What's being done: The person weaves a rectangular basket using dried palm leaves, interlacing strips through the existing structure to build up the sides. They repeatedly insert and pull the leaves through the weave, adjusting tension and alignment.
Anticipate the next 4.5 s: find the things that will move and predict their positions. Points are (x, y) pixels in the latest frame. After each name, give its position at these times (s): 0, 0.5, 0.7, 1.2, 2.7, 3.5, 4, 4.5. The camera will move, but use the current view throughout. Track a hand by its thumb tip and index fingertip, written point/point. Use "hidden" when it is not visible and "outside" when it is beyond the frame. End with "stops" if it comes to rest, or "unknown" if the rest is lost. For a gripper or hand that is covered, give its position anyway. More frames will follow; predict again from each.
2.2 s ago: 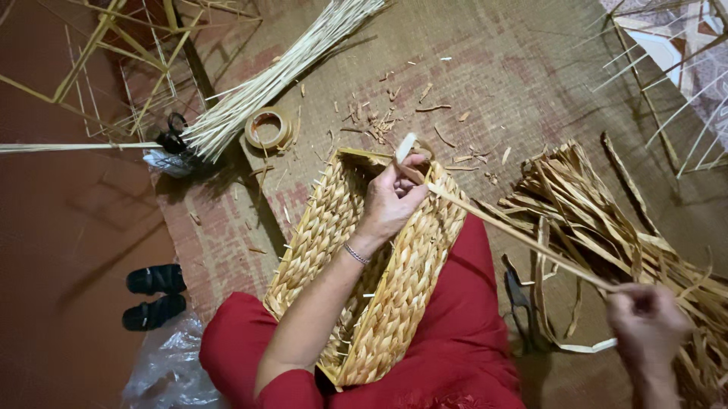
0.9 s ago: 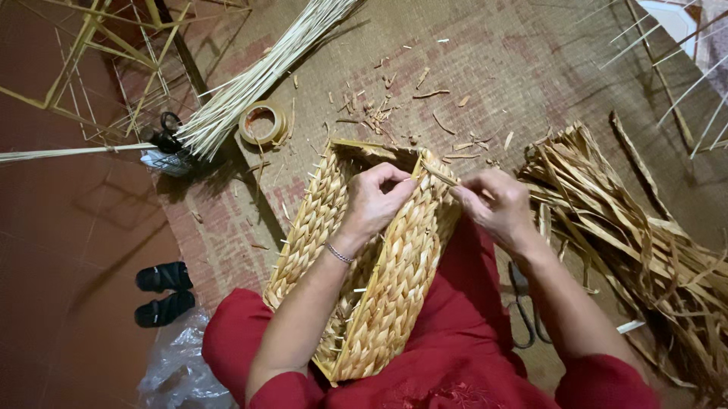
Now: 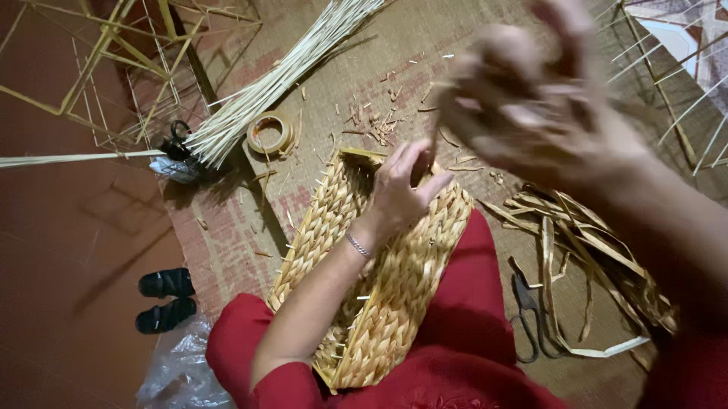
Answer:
dried palm leaf strip: (437, 131) (332, 150) (291, 147) (277, 154) (288, 174) (317, 125) (319, 146) (481, 244)
left hand: (436, 171)/(431, 157) (302, 138)/(309, 140) (244, 135)/(250, 140) (213, 150)/(189, 131) (392, 181)/(393, 177) (418, 186)/(417, 167) stops
right hand: (474, 100)/(480, 99) (441, 157)/(431, 154) (440, 174)/(432, 164) (424, 178)/(418, 159) (429, 189)/(442, 170) (429, 193)/(435, 180) (450, 193)/(456, 193) (576, 327)/(581, 331)

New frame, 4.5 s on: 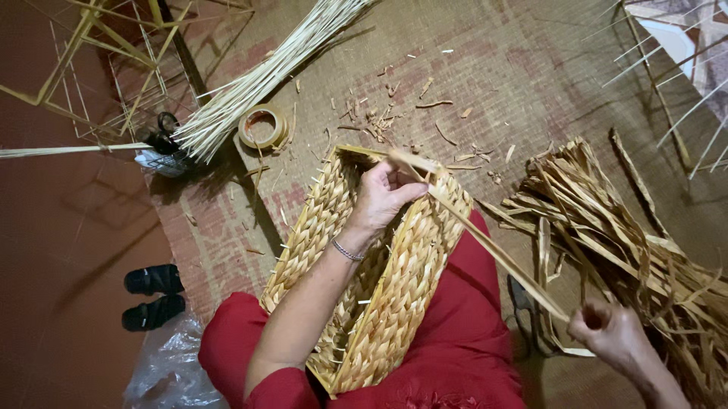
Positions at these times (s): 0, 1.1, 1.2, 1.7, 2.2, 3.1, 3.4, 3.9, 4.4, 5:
dried palm leaf strip: (483, 241) (460, 212) (468, 211) (451, 261) (416, 219) (412, 210) (350, 198) (281, 161) (285, 163) (306, 153)
left hand: (425, 188)/(420, 159) (429, 187)/(427, 176) (429, 187)/(429, 176) (437, 180)/(432, 163) (390, 159)/(404, 161) (389, 157)/(404, 157) (346, 159)/(368, 164) (214, 149)/(228, 144) (213, 162)/(181, 138) (345, 163)/(361, 161)
right hand: (575, 322)/(579, 326) (456, 215)/(467, 222) (468, 218)/(480, 225) (476, 234)/(460, 235) (440, 177)/(439, 151) (448, 171)/(440, 159) (437, 174)/(436, 165) (437, 169)/(439, 165) (433, 181)/(438, 160) (433, 180)/(447, 162)

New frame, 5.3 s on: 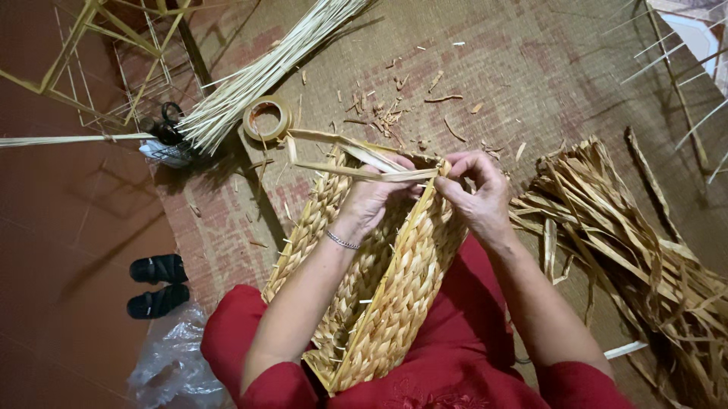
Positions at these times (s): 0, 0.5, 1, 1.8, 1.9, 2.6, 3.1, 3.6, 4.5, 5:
dried palm leaf strip: (293, 145) (324, 128) (335, 129) (338, 136) (364, 135) (513, 274) (471, 239) (461, 247) (307, 161) (282, 157)
left hand: (412, 175)/(410, 166) (425, 180)/(421, 166) (424, 182)/(423, 170) (425, 186)/(425, 162) (425, 189)/(425, 164) (425, 193)/(422, 173) (434, 196)/(425, 192) (429, 195)/(421, 180) (278, 147)/(286, 155) (213, 153)/(207, 147)
right hand: (441, 181)/(454, 173) (441, 184)/(448, 174) (440, 186)/(444, 176) (452, 184)/(457, 186) (474, 207)/(473, 209) (584, 359)/(590, 361) (478, 249)/(478, 230) (459, 251)/(466, 261) (434, 194)/(441, 152) (434, 193)/(442, 153)

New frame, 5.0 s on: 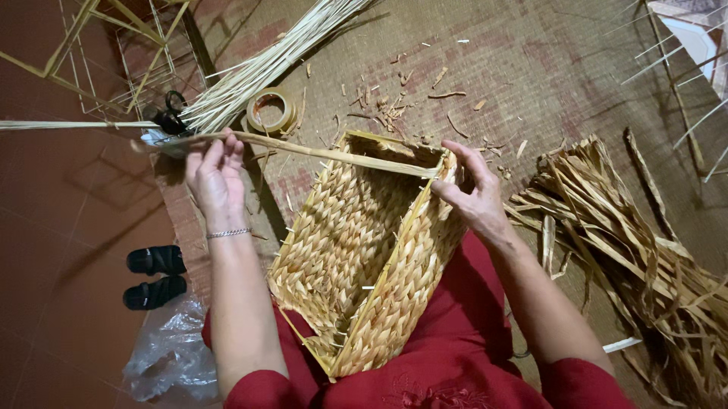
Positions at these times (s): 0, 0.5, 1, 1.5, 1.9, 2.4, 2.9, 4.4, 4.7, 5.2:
dried palm leaf strip: (284, 145) (296, 157) (301, 172) (305, 163) (313, 148) (342, 145) (489, 266) (408, 255) (376, 231) (311, 150)
left hand: (216, 139)/(208, 133) (211, 153)/(208, 136) (377, 151)/(390, 162) (417, 184)/(414, 168) (422, 181)/(426, 163) (420, 181)/(425, 170) (422, 188)/(426, 173) (429, 186)/(425, 187) (381, 175)/(392, 170) (267, 137)/(268, 134)
right hand: (437, 185)/(446, 146) (435, 186)/(449, 144) (436, 186)/(449, 143) (438, 188)/(460, 161) (435, 193)/(444, 176) (465, 202)/(470, 205) (557, 352)/(560, 351) (445, 245)/(433, 244) (440, 184)/(450, 145) (431, 200)/(453, 139)

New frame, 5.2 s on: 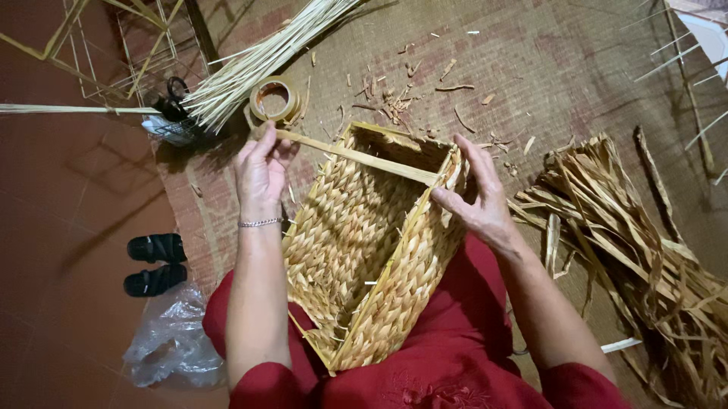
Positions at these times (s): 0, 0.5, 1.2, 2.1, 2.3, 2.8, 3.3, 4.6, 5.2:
dried palm leaf strip: (313, 143) (319, 155) (317, 147) (344, 124) (350, 119) (378, 152) (512, 273) (456, 244) (413, 228)
left hand: (269, 130)/(269, 126) (275, 161)/(258, 128) (407, 186)/(412, 180) (425, 193)/(423, 168) (423, 193)/(425, 170) (428, 193)/(430, 176) (428, 199)/(427, 181) (427, 209)/(429, 188) (389, 183)/(403, 189)
right hand: (435, 196)/(458, 136) (433, 197)/(459, 135) (435, 198)/(465, 134) (430, 202)/(438, 187) (429, 201)/(437, 188) (487, 237)/(486, 238) (567, 343)/(577, 340) (456, 251)/(455, 268) (438, 191)/(458, 140)

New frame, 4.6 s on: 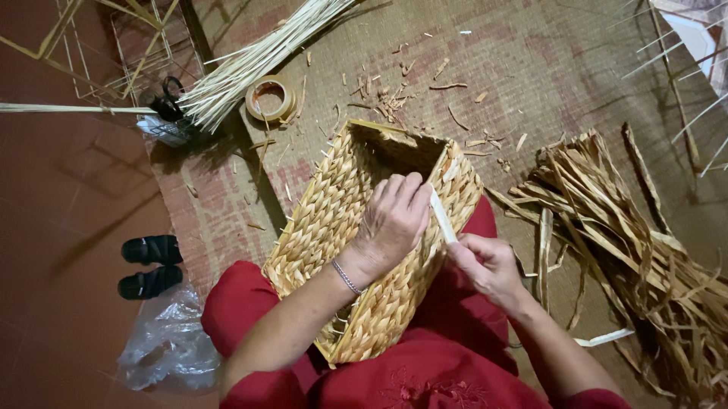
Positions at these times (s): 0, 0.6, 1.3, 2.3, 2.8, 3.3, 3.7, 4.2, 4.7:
dried palm leaf strip: (453, 240) (410, 225) (299, 158) (319, 164) (308, 161) (336, 129) (360, 132) (460, 244) (473, 269)
left hand: (424, 205)/(427, 184) (385, 181)/(399, 186) (233, 145)/(230, 136) (329, 150)/(348, 166) (411, 190)/(404, 172) (420, 188)/(424, 166) (424, 192)/(427, 165) (420, 202)/(423, 177) (422, 201)/(417, 188)
right hand: (453, 247)/(452, 264) (435, 187)/(454, 137) (431, 196)/(461, 134) (430, 195)/(462, 133) (428, 195)/(471, 138) (430, 196)/(440, 186) (436, 196)/(446, 196) (512, 308)/(515, 308) (517, 330)/(511, 319)

